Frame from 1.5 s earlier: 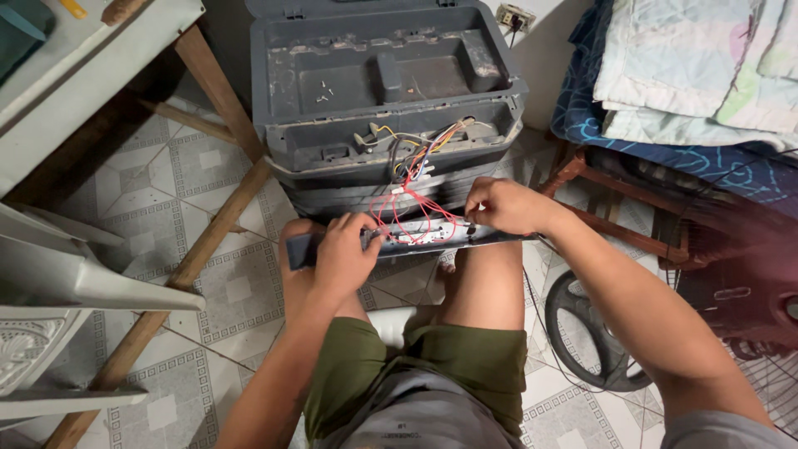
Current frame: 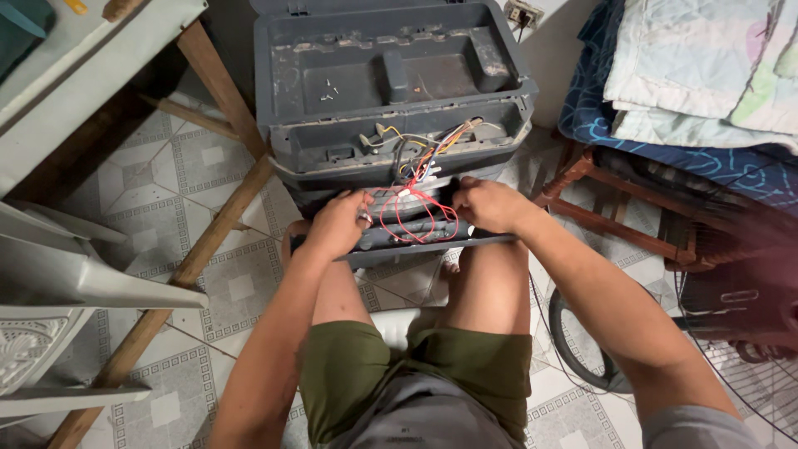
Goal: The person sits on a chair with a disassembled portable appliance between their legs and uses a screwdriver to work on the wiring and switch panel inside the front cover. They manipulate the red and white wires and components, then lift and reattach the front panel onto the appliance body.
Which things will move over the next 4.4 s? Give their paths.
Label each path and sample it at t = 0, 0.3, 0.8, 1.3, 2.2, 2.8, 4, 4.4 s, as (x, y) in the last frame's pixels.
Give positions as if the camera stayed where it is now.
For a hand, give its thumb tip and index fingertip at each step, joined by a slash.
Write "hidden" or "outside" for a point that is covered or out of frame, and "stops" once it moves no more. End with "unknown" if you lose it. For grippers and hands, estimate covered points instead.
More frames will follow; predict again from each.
red-handled screwdriver: hidden hidden hidden hidden (540, 197) (519, 212) (514, 251) (515, 251)
left hand: (367, 223)/(371, 200) (371, 226)/(367, 204) (369, 245)/(362, 207) (366, 251)/(369, 218) (422, 251)/(415, 246) (425, 258)/(420, 251) (425, 269)/(419, 264) (425, 269)/(420, 264)
right hand: (463, 214)/(454, 210) (461, 216)/(453, 211) (473, 221)/(471, 218) (471, 232)/(468, 227) (543, 199)/(564, 145) (514, 225)/(527, 184) (524, 261)/(562, 230) (526, 261)/(563, 232)

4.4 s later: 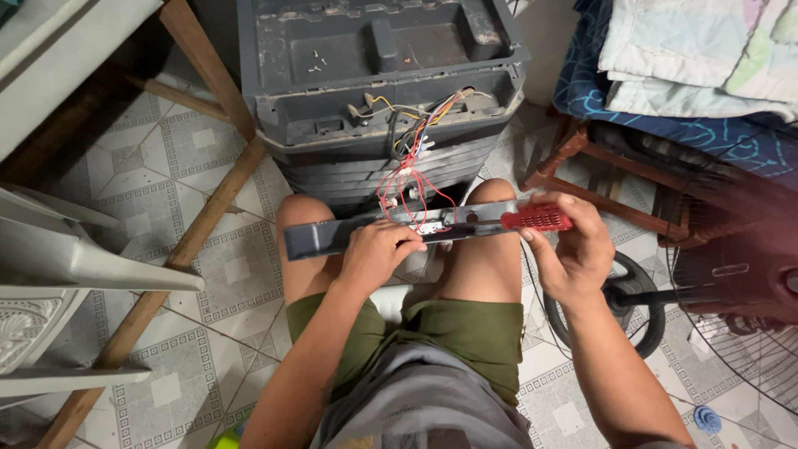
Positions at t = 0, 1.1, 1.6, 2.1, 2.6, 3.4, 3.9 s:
red-handled screwdriver: (511, 221) (506, 222) (503, 221) (476, 220) (479, 218) (485, 215) (481, 210)
right hand: (523, 231)/(559, 199) (515, 230)/(547, 202) (507, 230)/(537, 204) (471, 230)/(493, 203) (491, 224)/(495, 199) (507, 221)/(506, 190) (494, 216)/(492, 182)

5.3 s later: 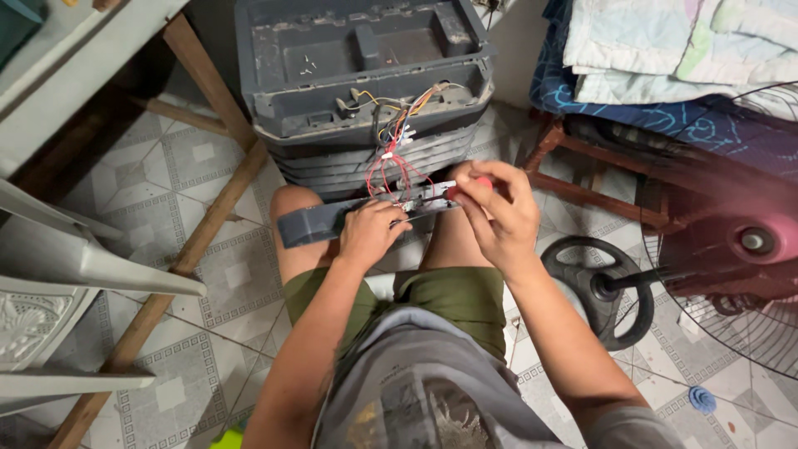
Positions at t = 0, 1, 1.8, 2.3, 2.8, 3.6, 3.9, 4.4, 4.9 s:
long dark gray switch panel with red wires: (394, 207) (399, 205) (399, 204) (402, 203) stops
red-handled screwdriver: (459, 191) (457, 197) (457, 196) (461, 199) (463, 198) (466, 199) (467, 195) (462, 194) (493, 190)
left hand: (410, 227)/(402, 219) (411, 225)/(400, 217) (411, 223)/(400, 216) (412, 225)/(402, 217) (413, 226)/(402, 219) (414, 207)/(416, 199) (414, 206)/(415, 200) (416, 206)/(426, 197) (419, 212)/(422, 199)
right hand: (459, 195)/(466, 175) (463, 202)/(479, 179) (461, 197)/(471, 188) (467, 200)/(478, 182) (463, 199)/(471, 187) (487, 207)/(481, 180) (469, 197)/(483, 176) (473, 201)/(481, 174) (520, 197)/(516, 177)

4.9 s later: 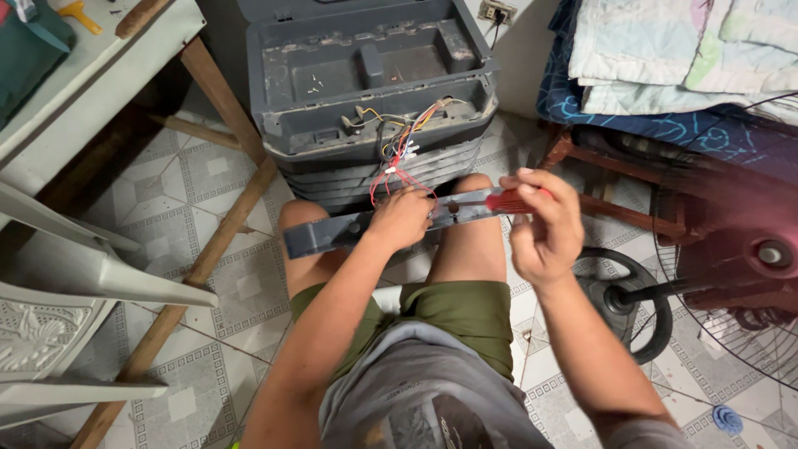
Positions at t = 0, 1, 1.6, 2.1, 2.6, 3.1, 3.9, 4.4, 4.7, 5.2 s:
long dark gray switch panel with red wires: (414, 218) (402, 220) (405, 224) (408, 226) (409, 236) (413, 237) (416, 221) stops
red-handled screwdriver: (497, 202) (531, 220) (532, 212) (533, 215) (517, 212) (514, 212) (480, 172) (447, 222) stops
left hand: (427, 224)/(430, 211) (427, 209)/(426, 210) (427, 199)/(427, 196) (409, 174)/(414, 171) (331, 78)/(333, 79) (329, 86)/(334, 94) (389, 234)/(392, 213) (387, 230)/(397, 211) stops
right hand: (525, 209)/(520, 190) (461, 225)/(454, 214) (462, 227)/(457, 227) (464, 230)/(458, 230) (434, 260)/(458, 242) (435, 268)/(447, 246) (482, 193)/(463, 178) (460, 234)/(466, 223) (458, 233)/(463, 222) (459, 222)/(466, 209)

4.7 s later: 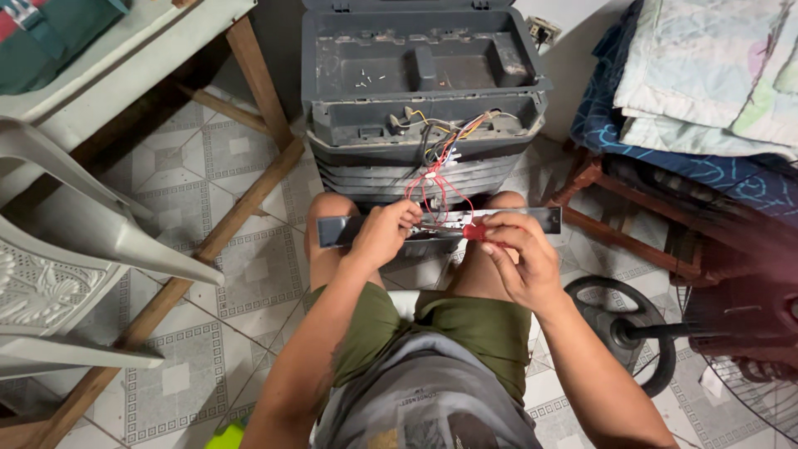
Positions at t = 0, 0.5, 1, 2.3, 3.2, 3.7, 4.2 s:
red-handled screwdriver: (473, 232) (476, 228) (466, 224) (437, 215) (446, 222) (434, 227) (447, 226)
right hand: (483, 246)/(492, 236) (486, 236)/(496, 223) (469, 233)/(476, 215) (442, 228)/(425, 203) (440, 236)/(443, 212) (435, 242)/(435, 223) (443, 239)/(440, 225)

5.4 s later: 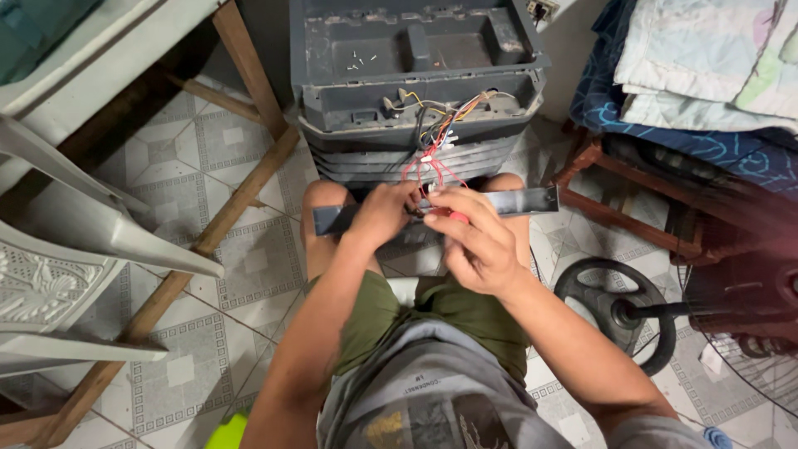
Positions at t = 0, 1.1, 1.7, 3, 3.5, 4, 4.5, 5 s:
long dark gray switch panel with red wires: (421, 210) (426, 213) (433, 214) (423, 223) (418, 236) (425, 223) (435, 218) (434, 224)
red-handled screwdriver: (446, 217) (445, 208) (511, 191) (496, 207) (494, 219) (516, 222) (562, 224) (562, 237)
left hand: (408, 215)/(416, 200) (412, 216)/(417, 202) (411, 217)/(415, 194) (381, 106)/(378, 105) (342, 55)/(351, 53) (376, 109)/(374, 100) (407, 228)/(408, 210) (415, 234)/(404, 220)
right hand: (446, 238)/(434, 219) (438, 224)/(447, 202) (509, 207)/(516, 196) (434, 244)/(435, 236) (432, 259)/(434, 251) (447, 248)/(441, 243) (489, 225)/(478, 215) (478, 223)/(474, 211)

